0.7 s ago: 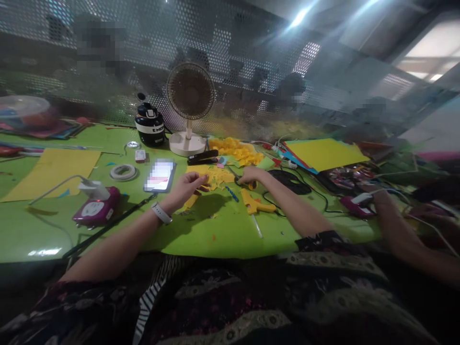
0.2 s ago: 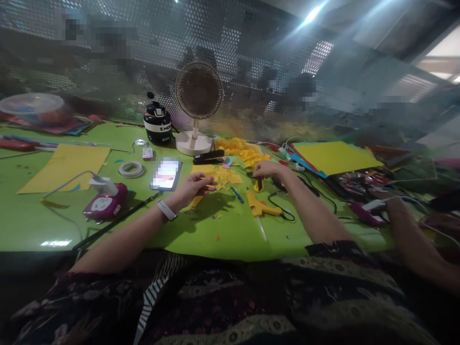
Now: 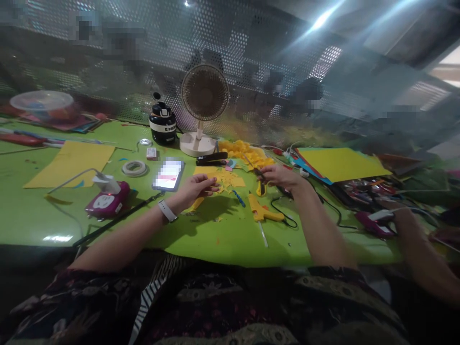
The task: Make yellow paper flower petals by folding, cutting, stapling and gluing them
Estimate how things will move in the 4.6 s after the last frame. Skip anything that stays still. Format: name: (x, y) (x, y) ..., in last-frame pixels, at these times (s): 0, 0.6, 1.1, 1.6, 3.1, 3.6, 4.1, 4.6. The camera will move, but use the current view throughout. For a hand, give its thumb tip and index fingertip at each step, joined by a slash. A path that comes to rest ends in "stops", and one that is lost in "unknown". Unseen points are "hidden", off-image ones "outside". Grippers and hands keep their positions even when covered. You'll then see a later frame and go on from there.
black-handled scissors: (257, 172) (244, 182) (238, 190) stops
right hand: (257, 179)/(258, 178) (238, 196)/(241, 193) (229, 206)/(235, 199) stops

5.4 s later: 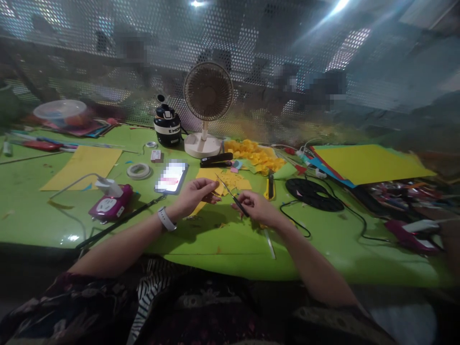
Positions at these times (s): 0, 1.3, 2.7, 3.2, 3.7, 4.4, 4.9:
black-handled scissors: (234, 197) (239, 194) (255, 179) stops
small yellow paper petal: (219, 183) (217, 183) (223, 186) (224, 196) (223, 201) (218, 206) (218, 206)
left hand: (220, 183)/(216, 188) (219, 182)/(215, 186) (221, 199)/(226, 182) (225, 197)/(222, 202) (223, 201)/(220, 192) (220, 194)/(216, 182) (223, 189)/(225, 189)
right hand: (227, 209)/(239, 206) (233, 200)/(243, 202) (231, 186)/(228, 181) (232, 192)/(233, 194) (249, 191)/(246, 187) (249, 184)/(245, 183) (251, 173)/(249, 174)

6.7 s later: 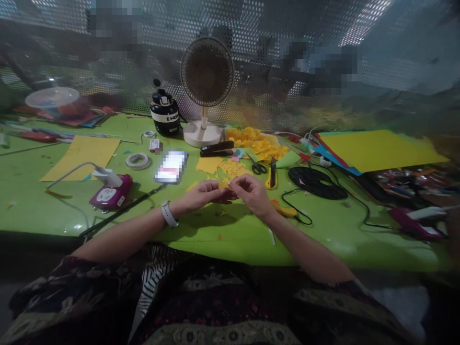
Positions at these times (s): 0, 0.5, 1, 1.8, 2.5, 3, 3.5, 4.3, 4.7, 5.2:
left hand: (228, 190)/(233, 194) (228, 189)/(234, 190) (229, 190)/(232, 193) (229, 190)/(227, 197) (229, 194)/(227, 197) (222, 178)/(223, 182) (223, 181)/(225, 186) (227, 183)/(221, 193) (228, 189)/(223, 195) (229, 192)/(229, 196)
right hand: (228, 185)/(233, 186) (232, 181)/(235, 181) (230, 185)/(238, 193) (228, 189)/(238, 198) (228, 196)/(236, 200) (232, 185)/(236, 193) (228, 187)/(231, 195) (233, 195)/(224, 192) (229, 197)/(225, 194) (230, 189)/(231, 191)

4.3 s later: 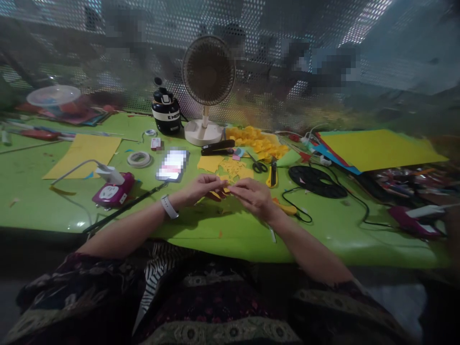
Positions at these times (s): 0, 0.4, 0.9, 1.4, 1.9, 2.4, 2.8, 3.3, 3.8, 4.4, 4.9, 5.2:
small yellow paper piece: (227, 188) (228, 189) (230, 184) (230, 186) (229, 187) (229, 188) (230, 192) (230, 193) (230, 192) (231, 191) (223, 180) (222, 178)
left hand: (229, 182)/(222, 191) (230, 187)/(225, 193) (230, 190)/(230, 194) (230, 191)/(232, 196) (230, 192)/(231, 197) (230, 193)/(230, 198) (230, 193)/(229, 200) (231, 197)/(227, 204) (232, 194)/(227, 199) (233, 194)/(226, 198) (226, 181)/(223, 186) (225, 178)/(222, 182)
right hand: (235, 193)/(225, 190) (231, 195)/(226, 192) (232, 187)/(232, 189) (231, 188)/(232, 192) (230, 189)/(232, 194) (229, 189)/(232, 192) (229, 188)/(236, 197) (230, 192)/(236, 200) (231, 190)/(237, 199) (238, 179)/(244, 188) (260, 167)/(264, 169) (258, 170)/(262, 171)

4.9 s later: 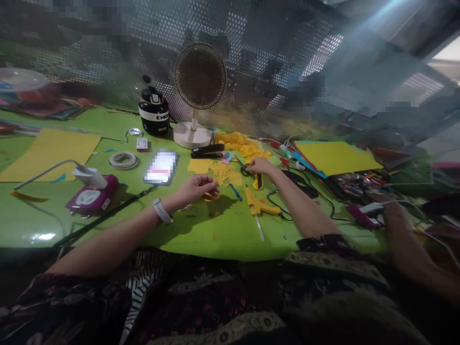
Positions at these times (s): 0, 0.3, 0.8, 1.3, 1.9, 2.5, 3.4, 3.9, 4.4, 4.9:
black-handled scissors: (244, 169) (244, 168) (256, 163) (233, 182) (231, 188) stops
small yellow paper piece: (216, 183) (216, 181) (215, 177) (213, 172) (215, 173) (215, 174) (215, 174) (217, 176) stops
left hand: (220, 184)/(216, 188) (218, 180)/(215, 185) (216, 177)/(213, 181) (214, 171)/(210, 175) (217, 172)/(211, 176) (217, 172)/(211, 176) (216, 172)/(210, 177) (220, 175)/(212, 181) stops
right hand: (248, 170)/(251, 172) (246, 174)/(249, 174) (255, 168)/(257, 169) (231, 189)/(236, 190) (226, 199)/(231, 196) stops

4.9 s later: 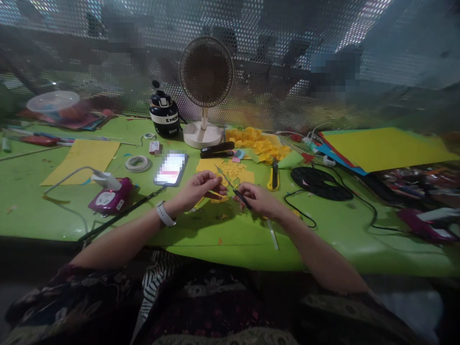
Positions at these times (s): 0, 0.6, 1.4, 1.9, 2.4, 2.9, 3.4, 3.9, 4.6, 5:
black-handled scissors: (234, 190) (235, 188) (239, 186) (254, 178) (257, 162) (256, 164) stops
small yellow paper petal: (219, 200) (219, 200) (219, 200) (219, 200) (219, 200) (219, 200) (219, 200) (219, 200) (221, 198) (222, 188)
small yellow paper piece: (221, 178) (220, 176) (217, 174) (214, 172) (217, 178) (219, 181) (224, 178) (224, 182) (228, 181) (228, 182)
left hand: (223, 178)/(217, 183) (221, 176)/(217, 181) (218, 174)/(214, 177) (212, 170)/(215, 174) (217, 179)/(217, 178) (221, 179)/(215, 182) (222, 181)/(221, 182) (223, 182)/(222, 183) (218, 200)/(214, 200) (220, 192)/(217, 190)
right hand: (228, 200)/(239, 198) (231, 201)/(242, 198) (234, 196)/(244, 195) (244, 176)/(255, 180) (249, 163)/(260, 169) (253, 167)/(260, 171) (230, 175)/(232, 178) (223, 186)/(227, 187) (229, 183)/(232, 183) (229, 187)/(232, 188)

